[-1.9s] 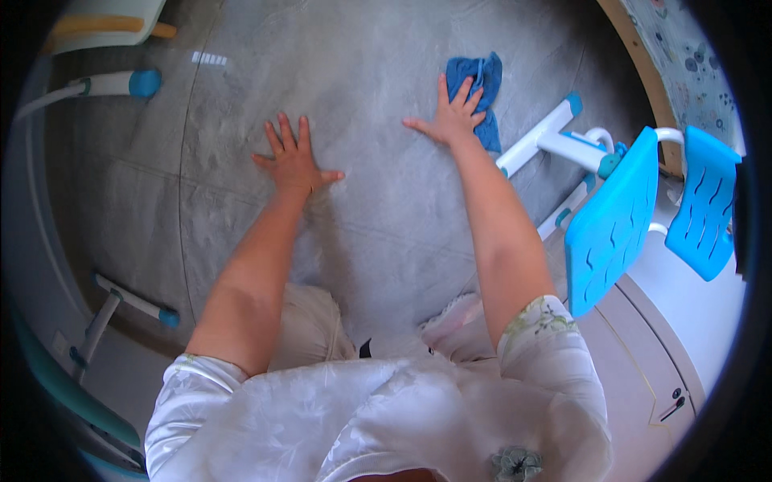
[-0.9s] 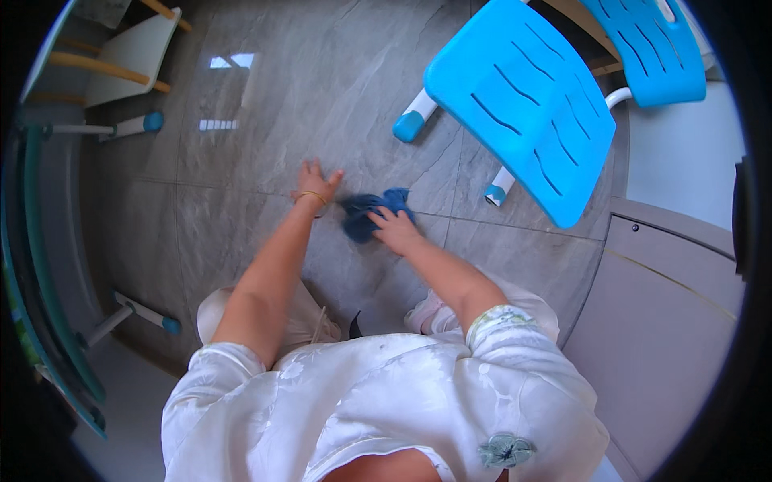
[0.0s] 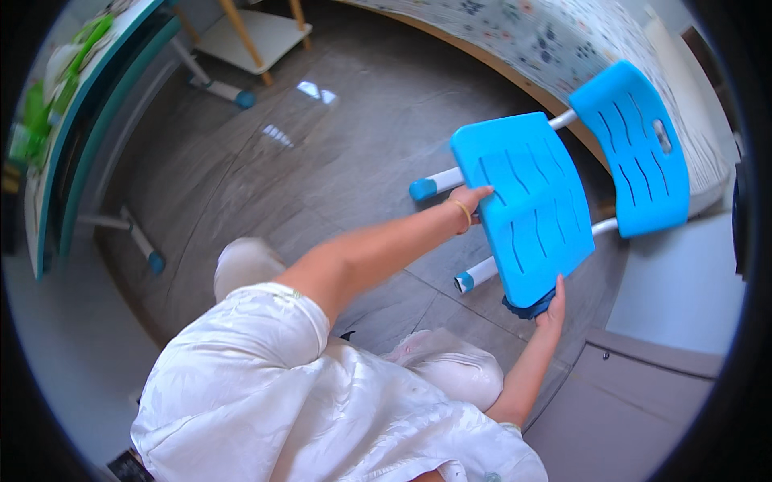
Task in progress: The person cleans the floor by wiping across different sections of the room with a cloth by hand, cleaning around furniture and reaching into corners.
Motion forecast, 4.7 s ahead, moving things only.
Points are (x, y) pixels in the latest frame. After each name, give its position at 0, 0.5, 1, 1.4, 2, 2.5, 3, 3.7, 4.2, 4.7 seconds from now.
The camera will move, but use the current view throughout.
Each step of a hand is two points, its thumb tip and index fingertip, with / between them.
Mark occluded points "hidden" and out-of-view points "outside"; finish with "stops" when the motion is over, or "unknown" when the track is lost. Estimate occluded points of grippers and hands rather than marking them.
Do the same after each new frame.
blue cleaning cloth: (528, 308) (502, 288) (346, 265) (419, 257) (547, 269) (477, 208) (455, 200) (559, 220) (473, 154) (530, 197)
blue chair with white legs: (526, 205) (498, 188) (289, 182) (280, 170) (318, 166) (360, 149) stops
left hand: (491, 185)/(485, 185) (426, 142)/(416, 147) (204, 189)/(211, 195) (263, 168)/(225, 150) (377, 119)/(349, 117) (375, 136)/(364, 140) (375, 142)/(361, 144) (375, 144)/(363, 145) (367, 143)/(353, 143) (375, 143)/(364, 145)
right hand: (561, 270)/(547, 264) (518, 244)/(499, 245) (332, 237)/(333, 245) (396, 277)/(400, 254) (531, 259)/(536, 259) (471, 227)/(472, 222) (452, 212)/(453, 215) (544, 220)/(548, 221) (466, 166)/(470, 160) (523, 207)/(523, 210)

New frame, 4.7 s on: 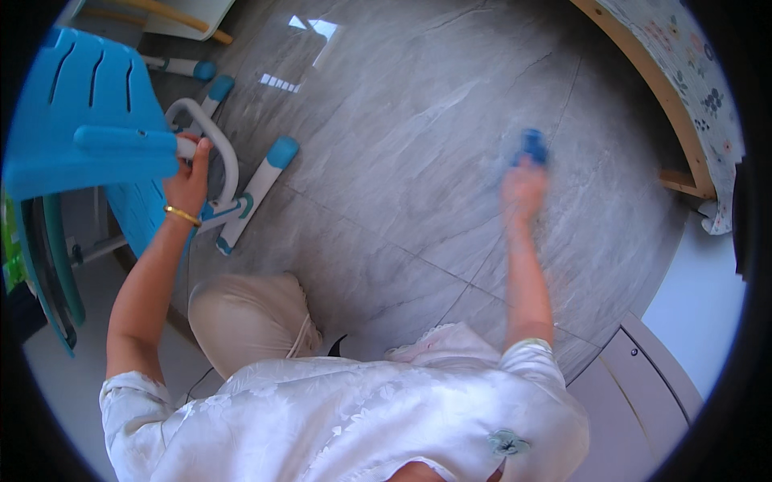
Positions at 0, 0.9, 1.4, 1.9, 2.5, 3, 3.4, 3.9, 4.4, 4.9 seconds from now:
blue cleaning cloth: (532, 148) (386, 114) (437, 77) (438, 211) (514, 250) (566, 307) (511, 283) (465, 375) (541, 338) (515, 365)
left hand: (205, 139)/(201, 141) (220, 135)/(212, 142) (215, 144)/(209, 148) (208, 125)/(204, 133) (198, 105)/(195, 114) (195, 96)/(183, 116) (187, 94)/(176, 119) (187, 92)/(174, 114) (189, 89)/(167, 110) (264, 112)/(221, 98)
right hand: (518, 164)/(520, 167) (385, 137)/(390, 124) (433, 96)/(440, 89) (445, 237)/(445, 233) (499, 269)/(507, 261) (545, 302)/(554, 295) (503, 307)/(507, 298) (475, 365)/(477, 372) (536, 348)/(544, 351) (517, 350)/(519, 361)

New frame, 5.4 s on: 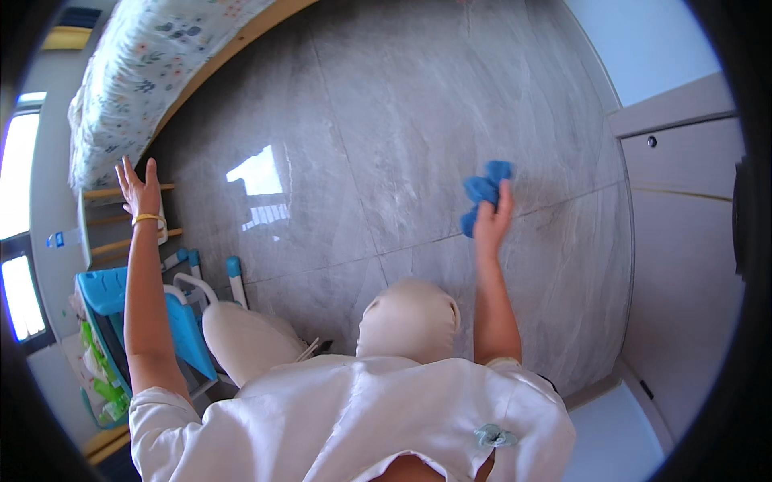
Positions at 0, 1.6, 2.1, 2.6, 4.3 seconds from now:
blue cleaning cloth: (484, 193) (308, 100) (352, 46) hidden (462, 15)
right hand: (489, 200)/(504, 180) (320, 115)/(318, 104) (323, 70)/(325, 69) (364, 9)/(372, 1) (449, 25)/(453, 22)

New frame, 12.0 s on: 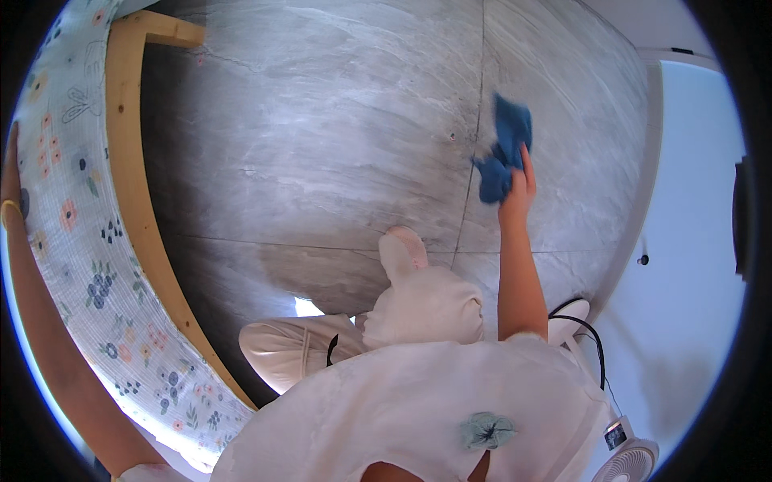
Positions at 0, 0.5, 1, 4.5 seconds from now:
blue cleaning cloth: (504, 147) (459, 64) (520, 143) (492, 43)
right hand: (512, 168)/(516, 144) (426, 66)/(456, 54) (491, 137)/(517, 135) (489, 52)/(502, 36)

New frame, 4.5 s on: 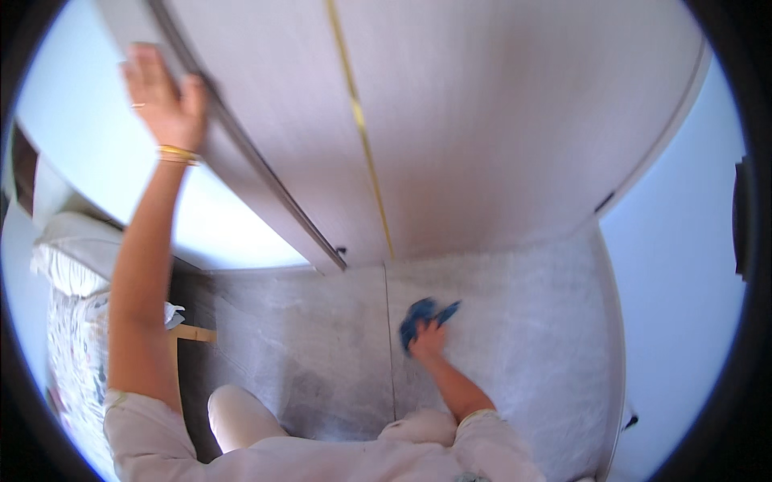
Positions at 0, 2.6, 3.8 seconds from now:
blue cleaning cloth: (423, 319) (347, 399) (246, 316)
door with gold stripe: (458, 133) hidden (563, 380)
left hand: (193, 71)/(153, 42) (292, 302)/(273, 272) (273, 300)/(278, 307)

